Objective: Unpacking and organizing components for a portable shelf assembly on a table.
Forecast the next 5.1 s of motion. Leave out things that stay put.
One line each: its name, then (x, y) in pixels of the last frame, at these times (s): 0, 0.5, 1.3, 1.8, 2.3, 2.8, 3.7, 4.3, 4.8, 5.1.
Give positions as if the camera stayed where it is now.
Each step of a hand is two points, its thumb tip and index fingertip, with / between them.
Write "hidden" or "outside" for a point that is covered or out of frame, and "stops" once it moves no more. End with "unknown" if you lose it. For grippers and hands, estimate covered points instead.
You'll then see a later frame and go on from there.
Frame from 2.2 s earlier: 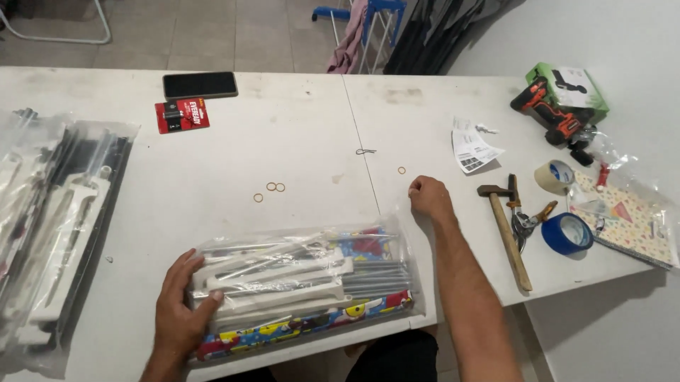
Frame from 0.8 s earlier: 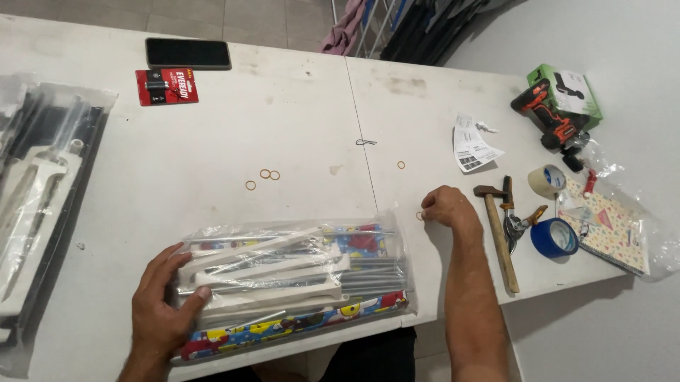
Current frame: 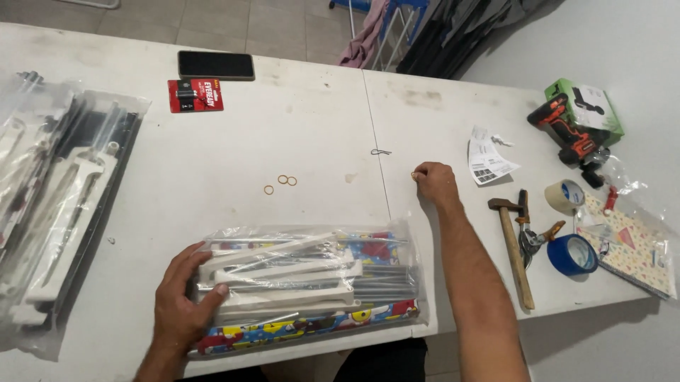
tan rubber band: (415, 174) (377, 168) hidden hidden hidden hidden hidden hidden hidden hidden
tan rubber band: (269, 190) (269, 190) (269, 190) (269, 190) (269, 190) (268, 189) (362, 169) hidden hidden hidden
right hand: (416, 175)/(414, 177) (384, 166)/(384, 167) (296, 180)/(290, 170) (297, 181)/(295, 179) (282, 175)/(284, 174) (271, 188)/(272, 188) (362, 170)/(366, 176) (594, 285)/(594, 287) (608, 289)/(636, 284) (424, 307)/(430, 280)

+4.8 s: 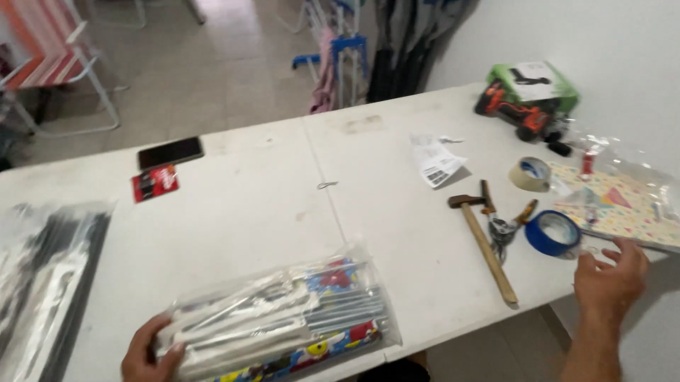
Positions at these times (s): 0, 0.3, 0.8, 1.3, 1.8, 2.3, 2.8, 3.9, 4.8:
clear plastic bag: (278, 324) (288, 322) (255, 311) (241, 305) (237, 300) (248, 290) (252, 291) (254, 287) (250, 285)
bundle of metal rods and white connectors: (274, 318) (282, 314) (259, 301) (225, 292) (219, 295) (221, 296) (221, 296) (208, 294) (171, 300)
large cartoon-print fabric sheets: (297, 358) (288, 356) (239, 349) (208, 343) (212, 344) (220, 339) (220, 339) (224, 333) (202, 329)
left hand: (178, 347)/(169, 319) (179, 333)/(174, 303) (244, 303)/(238, 275) (332, 304)/(336, 300) (337, 284)/(342, 282) (346, 262)/(347, 248) (336, 340)/(337, 328) (222, 381)/(209, 354) (218, 362)/(209, 338)
right hand: (583, 254)/(609, 242) (384, 321)/(391, 292) (335, 352)/(339, 329) (345, 320)/(349, 307) (343, 307)/(343, 311) (344, 361)/(349, 352) (353, 327)/(367, 313) (277, 287)/(275, 271) (215, 287)/(233, 292)

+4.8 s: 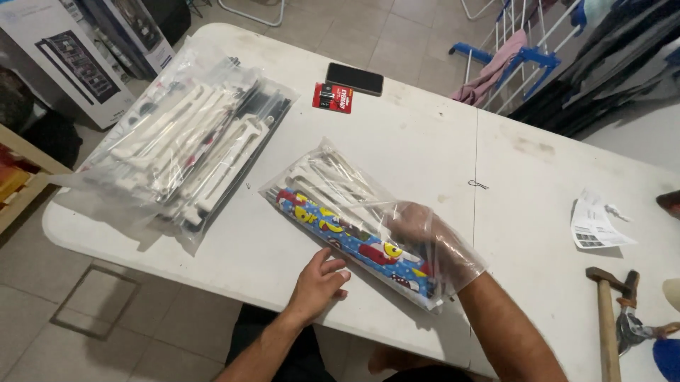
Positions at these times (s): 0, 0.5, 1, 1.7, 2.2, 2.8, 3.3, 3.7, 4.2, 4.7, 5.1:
clear plastic bag: (363, 225) (373, 241) (382, 242) (388, 277) (357, 222) (307, 131) (248, 26) (219, 174) (246, 166) (195, 85) (187, 120)
bundle of metal rods and white connectors: (356, 204) (373, 221) (389, 227) (393, 268) (408, 286) (422, 246) (410, 242) (402, 238) (403, 235) (398, 235) (394, 240)
large cartoon-print fabric sheets: (353, 240) (359, 243) (368, 240) (378, 291) (399, 322) (415, 283) (389, 267) (374, 264) (377, 263) (376, 263) (366, 268)
left hand: (348, 272)/(334, 248) (356, 256)/(347, 252) (350, 244)/(355, 252) (330, 173)/(343, 182) (288, 146)/(295, 143) unknown
right hand: (379, 214)/(383, 226) (358, 276)/(385, 217) (369, 280)/(396, 219) (389, 328)/(411, 267) (421, 358)/(422, 292) (436, 315)/(447, 257) (392, 290)/(423, 248) (389, 286)/(422, 244) (392, 284)/(425, 244) (391, 285)/(424, 245) (389, 286)/(420, 247)

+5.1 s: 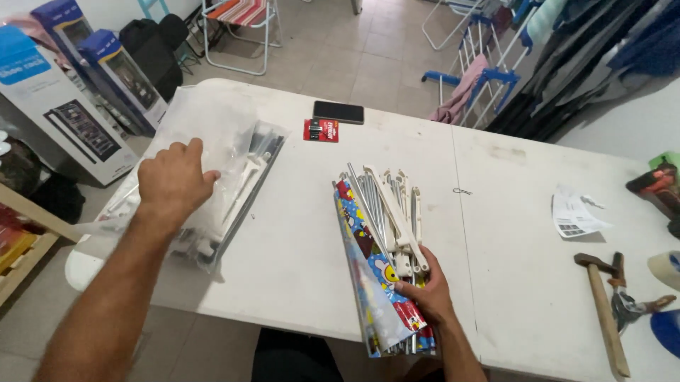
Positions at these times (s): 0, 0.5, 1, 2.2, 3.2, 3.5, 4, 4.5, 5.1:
bundle of metal rods and white connectors: (395, 239) (381, 244) (381, 238) (435, 225) (476, 237) (479, 240) stops
large cartoon-print fabric sheets: (374, 271) (337, 281) (335, 273) (359, 269) stops
small cartoon-print fabric pieces: hidden hidden hidden (371, 228) (399, 232) stops
long metal rod: hidden hidden hidden hidden (433, 245) (433, 245) (429, 240) (433, 245) (375, 251)
left hand: (221, 175)/(197, 158) (340, 282)/(324, 245) (329, 262)/(335, 234) (349, 249)/(355, 234) (373, 274)/(376, 257) stops
right hand: (397, 283)/(420, 247) (401, 275)/(418, 255) (409, 268)/(413, 259) (395, 236)/(390, 211) (446, 232)/(446, 212) (456, 232)/(460, 214) (428, 261)/(434, 253) (445, 264)/(445, 260) (422, 252)/(428, 245)

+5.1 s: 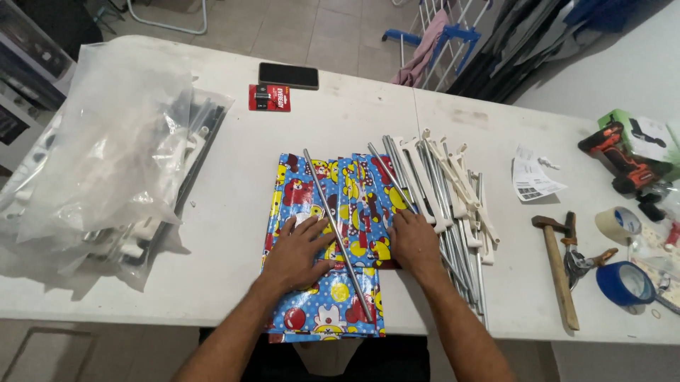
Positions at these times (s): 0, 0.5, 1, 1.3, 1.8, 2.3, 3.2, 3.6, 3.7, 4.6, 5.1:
bundle of metal rods and white connectors: (448, 210) (448, 210) (448, 210) (448, 210) (448, 210) (452, 210) (441, 213) (453, 213) (461, 213) (486, 218) (486, 218)
small cartoon-print fabric pieces: (367, 210) (369, 202) (362, 201) (367, 199) (327, 224) (329, 237) stops
long metal rod: (338, 233) (355, 220) (363, 199) (358, 167) (397, 131) (397, 131) hidden hidden hidden hidden hidden
short metal rod: hidden hidden hidden hidden hidden hidden (377, 171) (377, 171) (377, 171) (386, 158) (403, 172)
left hand: (337, 258)/(338, 234) (354, 232)/(354, 205) (371, 209)/(342, 187) (363, 208)/(350, 202) (328, 224)/(330, 194) (326, 226)/(303, 195) stops
right hand: (389, 228)/(395, 220) (366, 248)/(376, 224) (345, 258)/(364, 226) (353, 256)/(367, 224) (396, 234)/(398, 225) (396, 173)/(401, 160) (405, 238)/(409, 217) (401, 199)/(403, 183) (413, 198)/(416, 183) (394, 172)/(398, 171) (413, 196)/(416, 188)

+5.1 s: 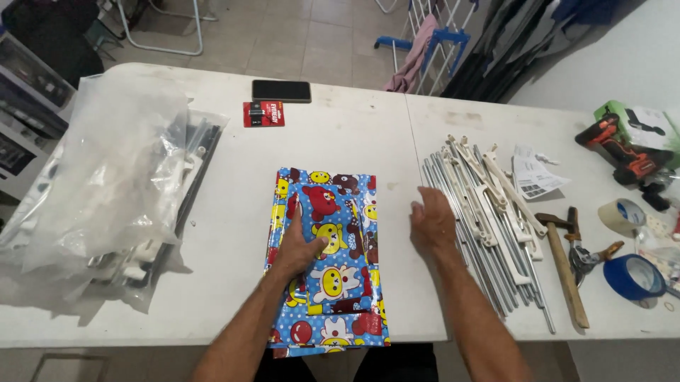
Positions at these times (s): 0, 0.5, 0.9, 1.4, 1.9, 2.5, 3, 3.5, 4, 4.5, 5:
small cartoon-print fabric pieces: (331, 249) (330, 239) (343, 210) (345, 243) (338, 247) (317, 244) (338, 253) stops
short metal rod: (402, 179) (423, 195) (423, 195) (423, 195) (426, 189) (436, 226) (415, 240) (386, 297) (379, 302) stops
left hand: (329, 240)/(302, 207) (334, 238)/(306, 198) (284, 245)/(271, 223) (297, 257)/(274, 232) (344, 303)/(348, 277) (286, 286)/(285, 276) (351, 306)/(353, 294) (345, 290)/(342, 292) stops
right hand: (414, 202)/(417, 193) (333, 217)/(357, 173) (356, 213)/(379, 175) (349, 227)/(372, 185) (418, 218)/(425, 202) (423, 250)/(418, 247) (411, 263)/(406, 252) (400, 308)/(397, 297) (392, 320)/(390, 309) (392, 325)/(389, 314) (393, 327)/(390, 315)

